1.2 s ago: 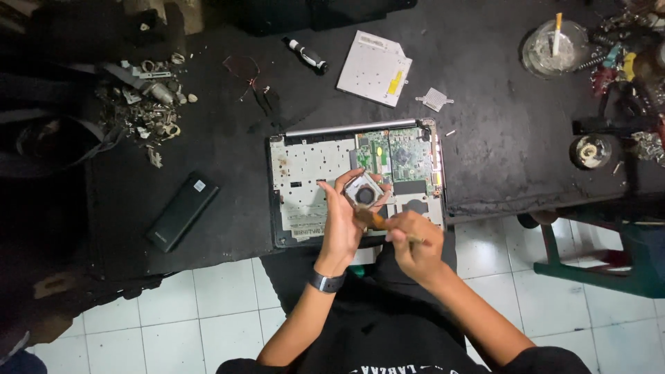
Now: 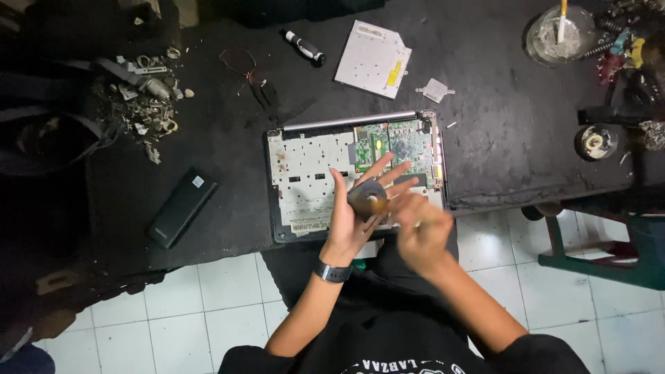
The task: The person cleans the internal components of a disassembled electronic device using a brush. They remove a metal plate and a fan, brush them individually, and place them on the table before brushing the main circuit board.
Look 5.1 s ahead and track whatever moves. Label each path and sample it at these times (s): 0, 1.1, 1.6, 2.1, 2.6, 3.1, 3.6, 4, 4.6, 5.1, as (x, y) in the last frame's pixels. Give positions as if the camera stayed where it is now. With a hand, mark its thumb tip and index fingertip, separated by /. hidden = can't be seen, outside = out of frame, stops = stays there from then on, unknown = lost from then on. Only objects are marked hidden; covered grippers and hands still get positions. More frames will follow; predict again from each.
small laptop cooling fan: (367, 198) (367, 208) (334, 188) (441, 78) (448, 82) (439, 80) stops
wooden-handled paintbrush: (400, 211) (406, 201) (474, 210) (476, 246) (487, 246) (528, 190) (512, 146) stops
left hand: (327, 171)/(393, 154) (328, 177)/(387, 166) (343, 182)/(350, 155) (457, 98)/(446, 65) (464, 94)/(472, 55) (416, 134)/(418, 131) (328, 176)/(331, 167) (330, 185)/(325, 158) stops
right hand: (408, 202)/(402, 208) (408, 197)/(400, 207) (510, 197)/(482, 204) (510, 234)/(483, 240) (521, 235)/(494, 240) (558, 183)/(556, 194) (531, 153)/(541, 159) (454, 173)/(468, 163) (449, 177)/(447, 161) (446, 184)/(465, 187)

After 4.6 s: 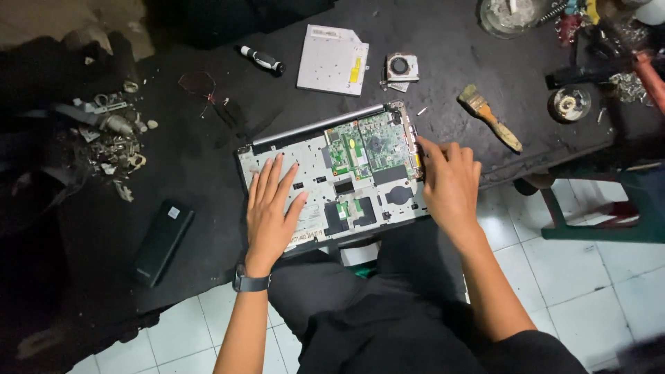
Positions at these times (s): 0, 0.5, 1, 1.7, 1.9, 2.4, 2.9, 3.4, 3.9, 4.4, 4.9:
wooden-handled paintbrush: (489, 117) (489, 117) (489, 117) (489, 117) (489, 117) (483, 104) (405, 152) (404, 149) (405, 151) (406, 139) (401, 148)
thin black pen-like tool: (427, 151) (426, 147) (448, 183) (271, 167) (281, 138) (274, 175) (268, 180) (272, 180) (272, 175) (243, 169) (225, 149)
left hand: (307, 192)/(298, 164) (307, 194)/(298, 168) (305, 196)/(298, 169) (294, 158)/(310, 170) (282, 143)/(287, 139) (282, 186)/(274, 177) (269, 184)/(271, 185) (273, 185)/(274, 184) (268, 183)/(273, 183) (242, 187)/(250, 181) (253, 152)/(246, 157)
right hand: (428, 162)/(422, 146) (426, 169)/(446, 170) (449, 201)/(446, 191) (483, 157)/(497, 144) (507, 142)/(520, 131) (490, 101)/(491, 102) (420, 135)/(407, 142) (419, 135)/(407, 139) (416, 138)/(407, 141) (417, 140)/(413, 137) (409, 148)/(407, 146)

